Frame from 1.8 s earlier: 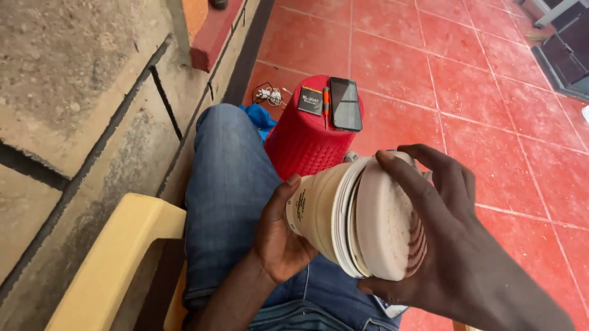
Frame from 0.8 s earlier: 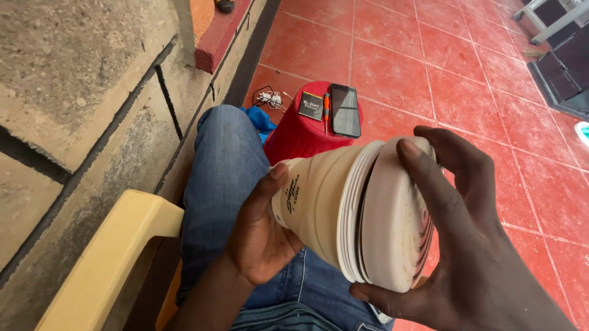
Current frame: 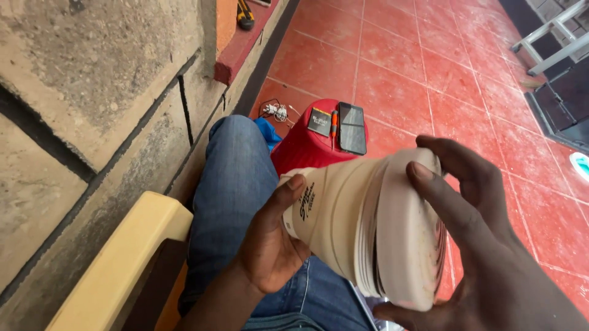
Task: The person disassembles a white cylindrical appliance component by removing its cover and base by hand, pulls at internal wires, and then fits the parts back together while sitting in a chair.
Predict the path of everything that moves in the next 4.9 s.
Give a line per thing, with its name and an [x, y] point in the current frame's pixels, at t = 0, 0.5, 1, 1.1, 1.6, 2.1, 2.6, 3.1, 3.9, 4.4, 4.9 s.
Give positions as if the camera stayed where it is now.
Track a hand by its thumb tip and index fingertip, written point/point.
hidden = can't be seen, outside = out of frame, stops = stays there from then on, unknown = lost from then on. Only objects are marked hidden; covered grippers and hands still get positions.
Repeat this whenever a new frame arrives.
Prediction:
white shower heater body with wires: [333, 213] [332, 211] [330, 205] [330, 208] [336, 212] [343, 217] [316, 221] [274, 246] [293, 263] [278, 257] [287, 249]
round perforated pinkish cover: [410, 228] [407, 223] [404, 225] [406, 222] [417, 224] [448, 225] [385, 233] [310, 244] [299, 320] [310, 327] [310, 327]
cream ribbed inner cartridge: hidden hidden hidden hidden hidden hidden hidden [276, 239] [309, 223] [312, 231] [354, 228]
left hand: [299, 182]/[320, 172] [294, 182]/[317, 177] [290, 183]/[319, 176] [295, 184]/[319, 177] [295, 196]/[323, 174] [301, 224]/[312, 172] [302, 263]/[316, 184] [291, 287]/[312, 179] [292, 225]/[312, 184] [305, 220]/[318, 188] [300, 197]/[313, 193]
right hand: [374, 314]/[412, 172] [362, 307]/[417, 153] [359, 309]/[410, 162] [357, 300]/[412, 155] [363, 309]/[429, 151] [392, 321]/[460, 141] [351, 297]/[395, 166] [291, 310]/[309, 189] outside/[295, 293] [291, 299]/[320, 194] [339, 282]/[367, 190]

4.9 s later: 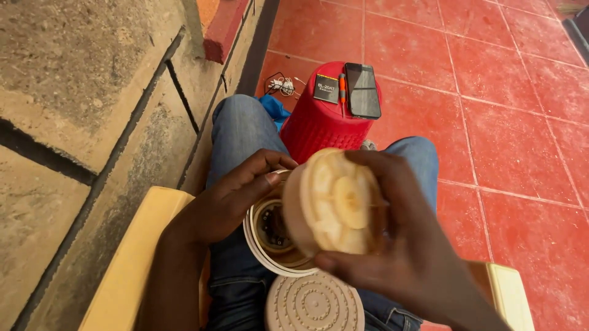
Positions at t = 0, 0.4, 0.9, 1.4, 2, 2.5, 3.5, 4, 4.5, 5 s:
white shower heater body with wires: [272, 232] [293, 227] [302, 232] [301, 235] [307, 229] [306, 230] [299, 249] [298, 242] [294, 257] [276, 236]
cream ribbed inner cartridge: [333, 204] [414, 192] [390, 203] [387, 213] [387, 209] [394, 199] [348, 216] [347, 212] [339, 221] [331, 227]
left hand: [279, 176]/[297, 170] [268, 193]/[302, 202] [287, 251]/[306, 219] [305, 216]/[302, 227] [301, 215]/[303, 227] [312, 211]/[305, 218] [304, 215]/[312, 226] [297, 207]/[300, 226] [294, 207]/[317, 187] [284, 198]/[311, 169]
right hand: [319, 264]/[346, 161] [481, 186]/[409, 146] [444, 196]/[380, 184] [435, 209]/[376, 182] [429, 209]/[376, 175] [451, 182]/[381, 168] [348, 273]/[356, 182] [346, 256]/[351, 180] [335, 289]/[350, 185] [321, 292]/[339, 196]

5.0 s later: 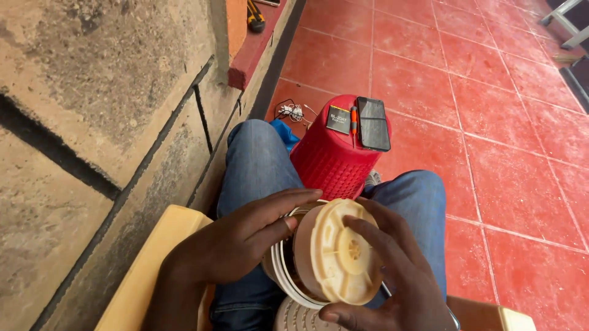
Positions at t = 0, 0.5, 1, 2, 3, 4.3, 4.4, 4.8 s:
white shower heater body with wires: [285, 257] [283, 261] [283, 263] [288, 256] [291, 263] [286, 264] [284, 261] [267, 259]
round perforated pinkish cover: [304, 318] [304, 318] [304, 318] [304, 318] [304, 318] [389, 313] [377, 272] [311, 237]
cream ribbed inner cartridge: [339, 252] [333, 254] [335, 260] [335, 250] [328, 241] [311, 227] [310, 230] hidden
left hand: [295, 221]/[321, 195] [297, 225]/[329, 199] [295, 228]/[332, 202] [303, 216]/[330, 195] [310, 217]/[331, 194] [288, 204]/[311, 181] [294, 206]/[318, 182] [283, 200]/[313, 185]
right hand: [327, 316]/[348, 223] [317, 315]/[334, 223] [350, 306]/[327, 236] [341, 304]/[339, 224] [322, 269]/[326, 228] [380, 262]/[368, 262] outside/[375, 225] [301, 302]/[305, 204]

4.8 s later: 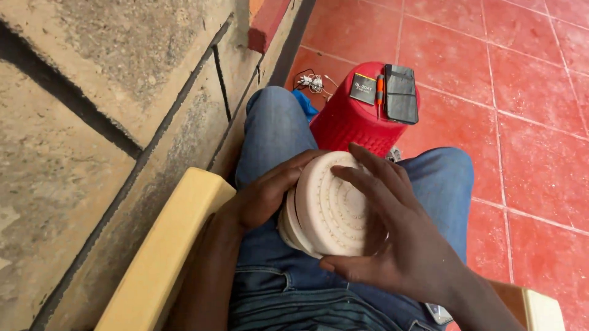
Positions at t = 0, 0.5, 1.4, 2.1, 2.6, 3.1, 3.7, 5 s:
white shower heater body with wires: [291, 225] [293, 220] [350, 198] [390, 184] [426, 185] [391, 197] [363, 216] [336, 227]
round perforated pinkish cover: [341, 205] [341, 209] [412, 194] [485, 190] [532, 190] [473, 198] [443, 231] [451, 248]
left hand: [309, 167]/[340, 154] [304, 170]/[341, 157] [366, 221]/[364, 115] [363, 168]/[365, 142] [405, 232]/[366, 128] [378, 165]/[384, 149] [354, 163]/[368, 187] [348, 169]/[372, 186]
right hand: [325, 269]/[334, 171] [322, 273]/[327, 176] [380, 255]/[408, 137] [439, 262]/[491, 119] [582, 202]/[517, 116] [438, 226]/[457, 128] [409, 311]/[427, 184] outside/[413, 230]

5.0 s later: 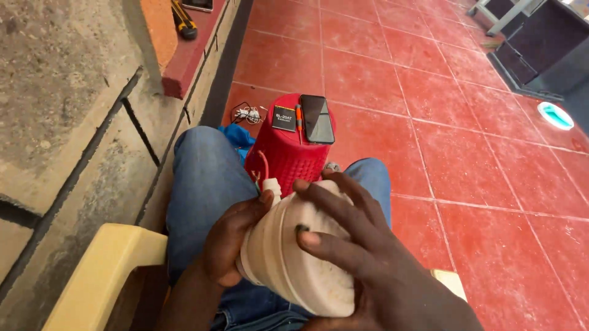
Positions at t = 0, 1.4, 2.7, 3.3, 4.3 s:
white shower heater body with wires: [269, 250] [292, 205] [307, 197] [280, 183] [259, 183]
round perforated pinkish cover: [322, 248] [341, 227] [371, 211] [333, 192] [300, 193]
left hand: [270, 194]/[295, 205] [259, 182]/[310, 174] [294, 242]/[255, 174] [262, 209]/[249, 172] [239, 202]/[232, 167]
right hand: outside/[303, 240] [306, 288]/[334, 207] [359, 211]/[350, 152] [335, 210]/[354, 137] unknown

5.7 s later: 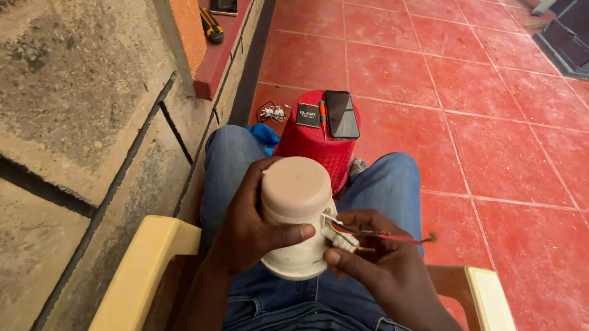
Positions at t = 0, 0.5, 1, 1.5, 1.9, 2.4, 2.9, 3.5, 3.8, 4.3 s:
white shower heater body with wires: [296, 216] [301, 236] [307, 244] [307, 240] [314, 229] [311, 251] [311, 217] [314, 239] [315, 242] [317, 242]
round perforated pinkish cover: [294, 276] [306, 297] [312, 294] [318, 292] [323, 290] [316, 317] [316, 310] [317, 303] [320, 308] [323, 314]
left hand: [308, 232]/[287, 164] [309, 220]/[302, 168] [307, 235]/[312, 176] [310, 221]/[306, 180] [317, 224]/[312, 169] [318, 232]/[320, 184] [328, 200]/[305, 158] [311, 225]/[308, 170] [309, 231]/[308, 173] [312, 217]/[309, 170]
right hand: [327, 256]/[330, 226] [332, 242]/[335, 231] [349, 238]/[339, 225] [343, 237]/[339, 217] [351, 229]/[350, 220] [329, 262]/[337, 214] [318, 231]/[338, 231] [336, 235]/[340, 225] [339, 239]/[344, 228] [340, 237]/[345, 227]

